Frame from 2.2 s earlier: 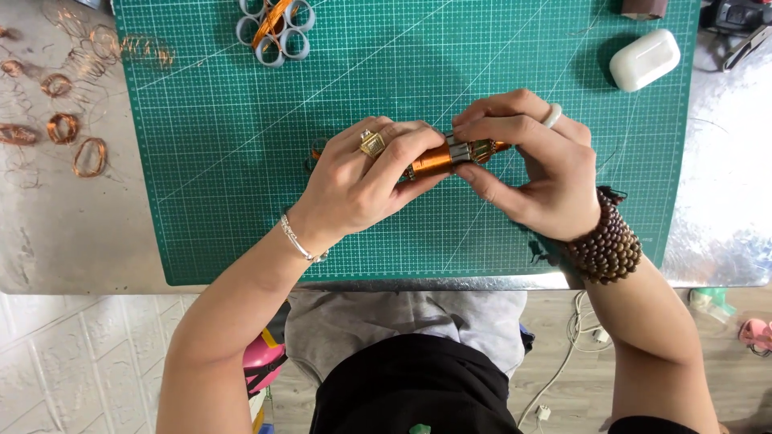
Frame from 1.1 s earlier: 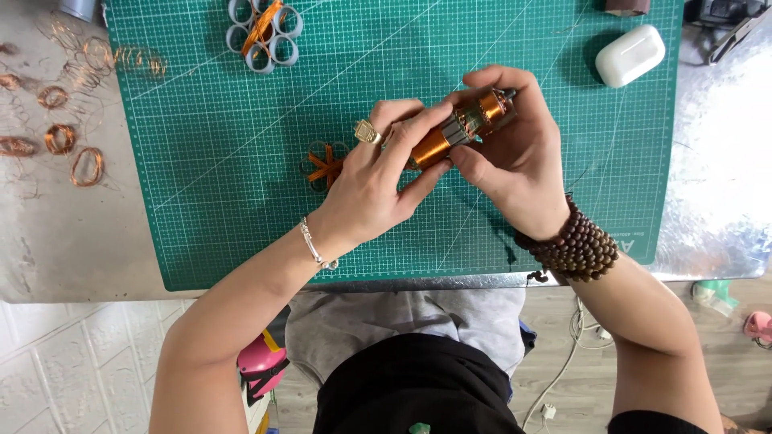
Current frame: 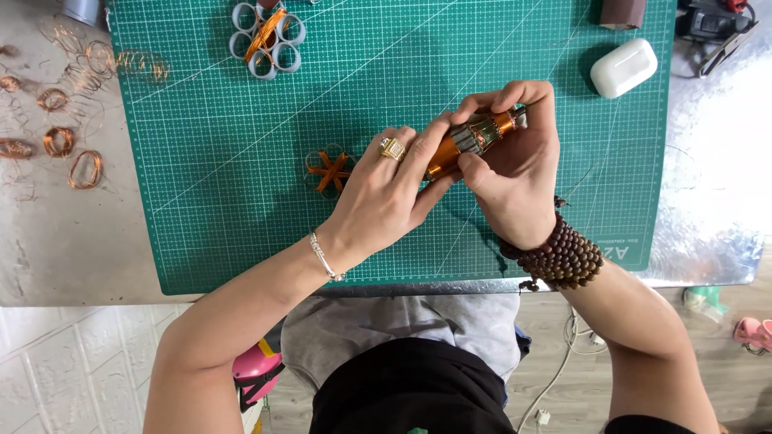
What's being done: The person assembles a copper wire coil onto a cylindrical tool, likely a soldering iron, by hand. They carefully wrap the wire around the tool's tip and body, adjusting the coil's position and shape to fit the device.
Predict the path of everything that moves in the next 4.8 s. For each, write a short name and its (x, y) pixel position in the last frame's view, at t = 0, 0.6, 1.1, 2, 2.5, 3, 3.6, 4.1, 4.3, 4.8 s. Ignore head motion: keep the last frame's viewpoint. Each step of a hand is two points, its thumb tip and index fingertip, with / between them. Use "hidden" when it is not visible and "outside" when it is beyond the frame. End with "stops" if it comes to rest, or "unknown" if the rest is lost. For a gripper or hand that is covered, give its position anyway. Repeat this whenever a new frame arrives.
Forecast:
copper-wound cylindrical tool: (462, 139) (477, 144) (452, 144) (423, 135) (442, 152) (441, 178) (447, 200) (450, 214) (456, 207) (436, 169)
thin copper wire strand: (473, 145) (487, 148) (480, 146) (459, 154) (457, 175) (445, 176) (450, 182) (447, 187) (448, 178) (458, 168)
left hand: (455, 175)/(443, 121) (449, 152)/(463, 130) (450, 178)/(437, 129) (415, 153)/(428, 132) (437, 177)/(451, 139) (446, 195)/(441, 159) (448, 214)/(435, 174) (449, 230)/(428, 197) (452, 223)/(443, 209) (433, 196)/(428, 171)
right hand: (460, 150)/(502, 114) (468, 155)/(515, 117) (513, 152)/(498, 79) (466, 155)/(473, 150) (464, 176)/(463, 168) (447, 178)/(453, 163) (453, 186)/(459, 175) (452, 184)/(457, 178) (450, 173)/(457, 172) (448, 159)/(455, 165)

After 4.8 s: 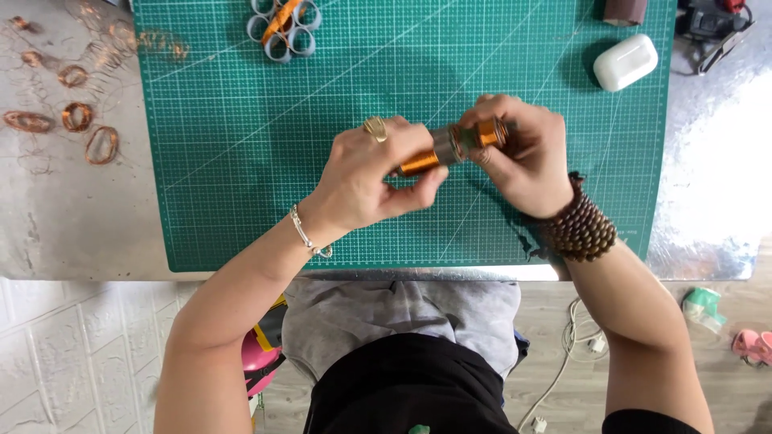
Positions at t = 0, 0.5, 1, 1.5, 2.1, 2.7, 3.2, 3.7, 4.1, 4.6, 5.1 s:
copper-wound cylindrical tool: (445, 146) (419, 102) (439, 124) (432, 138) (442, 154) (443, 153) (431, 121) (428, 118) (428, 115) (438, 161) (446, 177)
thin copper wire strand: (466, 147) (442, 141) (446, 146) (444, 140) (450, 145) (446, 141) (453, 147) (434, 151) (448, 144) (464, 134) (450, 150)
left hand: (441, 173)/(438, 147) (417, 121)/(400, 91) (434, 147)/(428, 111) (448, 166)/(432, 125) (451, 181)/(439, 139) (453, 175)/(440, 149) (426, 126)/(430, 154) (422, 124)/(429, 149) (429, 137)/(434, 116) (436, 180)/(445, 150) (434, 190)/(447, 171)
right hand: (457, 138)/(463, 144) (455, 141)/(449, 144) (460, 147)/(458, 149) (449, 142)/(450, 141) (453, 144)/(458, 142) (449, 141)/(454, 139) (458, 151)/(457, 154) (439, 146)/(436, 148) (467, 150)/(457, 149) (524, 140)/(475, 130) (460, 153)/(457, 148)

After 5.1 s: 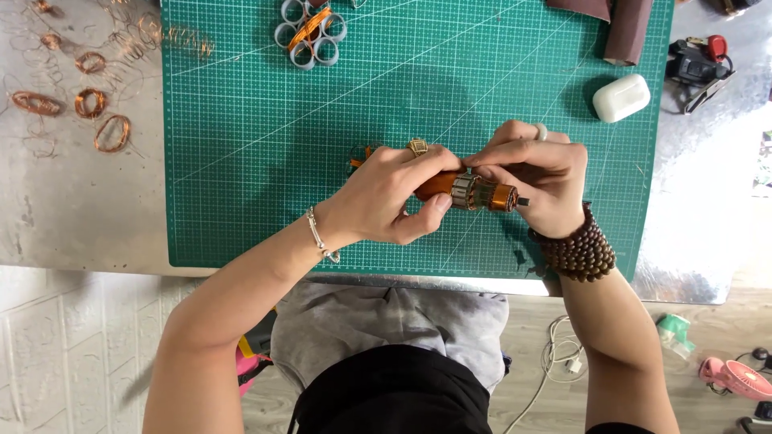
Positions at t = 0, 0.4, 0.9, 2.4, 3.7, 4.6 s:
copper-wound cylindrical tool: (461, 189) (459, 182) (458, 167) (463, 202) (455, 218) (462, 221)
thin copper wire strand: (466, 164) (461, 158) (475, 171) (474, 193) (480, 190) (472, 209)
left hand: (451, 201)/(461, 183) (449, 193)/(460, 176) (445, 177)/(460, 153) (457, 213)/(458, 180) (444, 226)/(470, 195) (452, 235)/(450, 199)
right hand: (475, 168)/(472, 163) (476, 165)/(469, 161) (473, 158)/(470, 163) (478, 189)/(473, 187) (485, 172)/(489, 171) (473, 206)/(468, 204)

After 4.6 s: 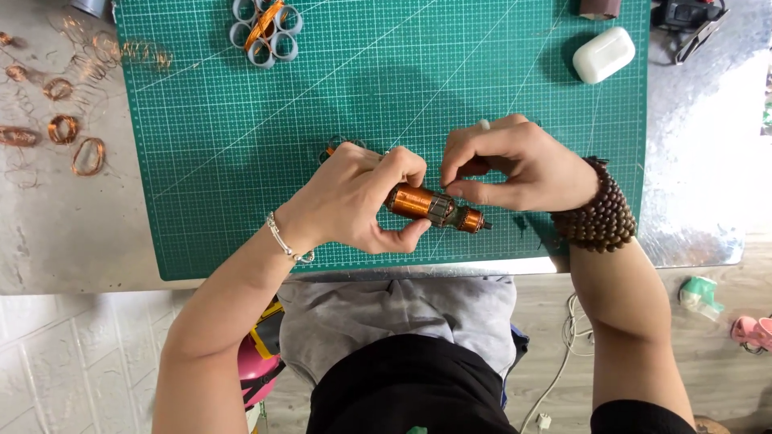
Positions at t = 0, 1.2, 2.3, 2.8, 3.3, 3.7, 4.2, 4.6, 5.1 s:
copper-wound cylindrical tool: (434, 207) (389, 180) (298, 97) (282, 84) (372, 113) (356, 109) (386, 105) stops
thin copper wire strand: (444, 193) (436, 139) (535, 95) (550, 101) (527, 71) (390, 113) (411, 113) (405, 118) (399, 122)
left hand: (427, 223)/(419, 185) (384, 187)/(394, 147) (270, 92)/(290, 76) (253, 88)/(274, 65) (351, 122)/(355, 91) (333, 113)/(346, 91) (370, 116)/(380, 85) (374, 117)/(396, 84) (377, 121)/(396, 81)
right hand: (446, 190)/(439, 188) (494, 126)/(500, 124) (755, 184)/(764, 188) outside unknown

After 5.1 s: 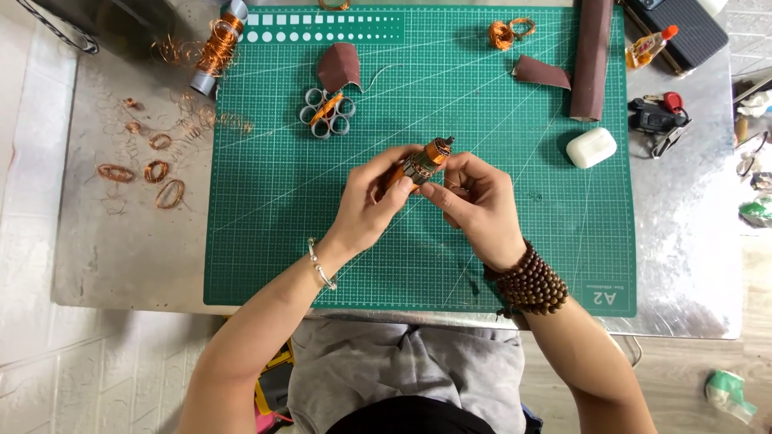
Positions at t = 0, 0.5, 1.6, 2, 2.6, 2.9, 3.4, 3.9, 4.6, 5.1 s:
copper-wound cylindrical tool: (417, 169) (403, 149) (427, 197) (438, 208) (445, 210) (431, 195) (412, 162) (417, 154) (426, 175) (429, 190)
left hand: (410, 182)/(425, 155) (404, 166)/(400, 139) (432, 210)/(420, 184) (433, 222)/(434, 197) (434, 224)/(441, 214) (429, 211)/(428, 195) (409, 175)/(400, 156) (419, 174)/(405, 147) (429, 193)/(426, 160) (435, 206)/(427, 177)
right hand: (424, 186)/(433, 177) (436, 182)/(429, 180) (436, 176)/(437, 171) (439, 187)/(438, 186) (439, 188)/(439, 188) (441, 185)/(437, 183) stops

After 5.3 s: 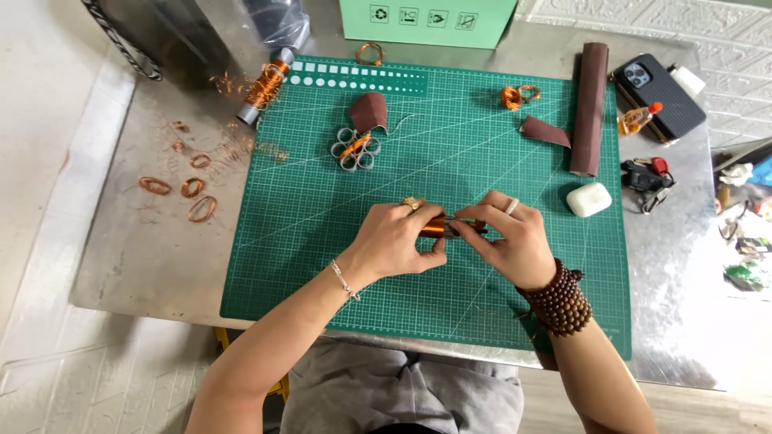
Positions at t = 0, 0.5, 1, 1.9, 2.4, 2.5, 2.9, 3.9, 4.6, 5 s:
copper-wound cylindrical tool: (445, 228) (449, 235) (444, 225) (433, 190) (435, 190) (432, 190) (430, 192) (430, 188) (439, 207) (441, 218)
thin copper wire strand: (451, 219) (454, 220) (456, 209) (446, 202) (449, 209) (448, 209) (442, 208) (445, 210) (441, 223) (452, 218)
left hand: (450, 243)/(443, 219) (447, 253)/(446, 227) (444, 244)/(446, 210) (434, 205)/(430, 186) (427, 193)/(437, 190) (422, 189)/(435, 190) (418, 187)/(428, 193) (426, 194)/(433, 182) (442, 222)/(440, 193) (449, 231)/(450, 201)
right hand: (456, 220)/(458, 218) (459, 220)/(457, 220) (460, 218)/(456, 217) (453, 212)/(445, 209) (456, 215)/(450, 208) (455, 217)/(452, 205) (448, 220)/(440, 207) (454, 217)/(447, 210) (452, 226)/(445, 225) (455, 216)/(456, 214)

